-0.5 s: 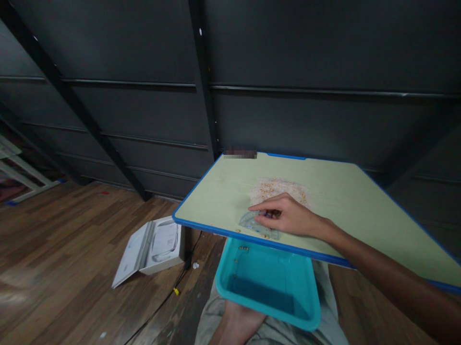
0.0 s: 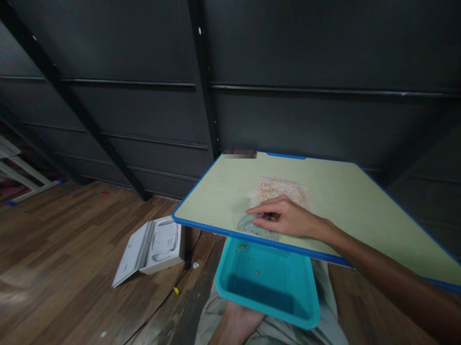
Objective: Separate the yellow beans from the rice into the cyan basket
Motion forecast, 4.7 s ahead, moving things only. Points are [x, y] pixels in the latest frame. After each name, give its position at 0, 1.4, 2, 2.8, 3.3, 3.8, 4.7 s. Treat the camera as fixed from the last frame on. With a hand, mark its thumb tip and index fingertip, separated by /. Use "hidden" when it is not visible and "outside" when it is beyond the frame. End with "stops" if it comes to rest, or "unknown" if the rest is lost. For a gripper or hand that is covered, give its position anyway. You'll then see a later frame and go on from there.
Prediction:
clear plastic protractor: [256, 227] [274, 194] [272, 196] [271, 197] [268, 202] stops
left hand: [254, 262]/[259, 266] [245, 260]/[260, 257] [239, 259]/[260, 253] [245, 262]/[259, 256] [252, 262]/[261, 256] [254, 264]/[261, 261] [253, 263]/[262, 253]
right hand: [258, 223]/[246, 216] [278, 191]/[267, 185] [275, 192]/[264, 186] [274, 193]/[264, 187] [271, 197]/[261, 191] stops

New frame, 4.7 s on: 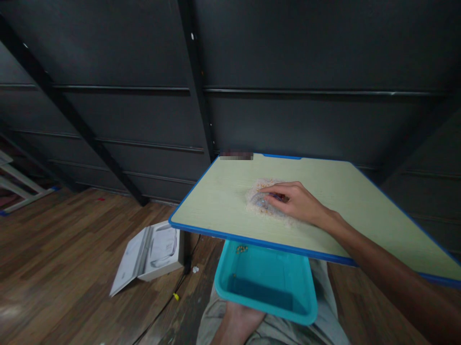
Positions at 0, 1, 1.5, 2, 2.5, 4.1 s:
clear plastic protractor: [265, 202] [264, 212] [263, 215] [264, 212] [262, 216] [263, 207]
right hand: [267, 199]/[257, 194] [264, 207]/[253, 202] [263, 211]/[252, 205] [263, 207]/[254, 201] [263, 211]/[252, 205] [264, 203]/[257, 197]

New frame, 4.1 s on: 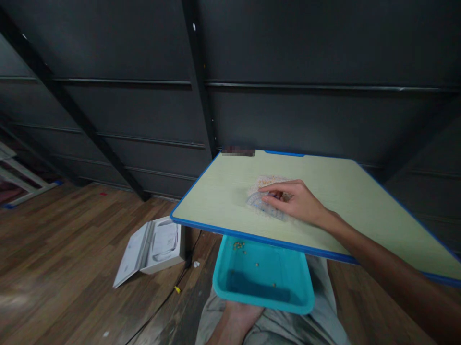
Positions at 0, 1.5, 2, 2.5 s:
clear plastic protractor: [264, 204] [269, 183] [269, 186] [266, 189]
right hand: [266, 200]/[259, 194] [277, 181]/[273, 177] [274, 183]/[271, 179] [272, 185]/[269, 181]

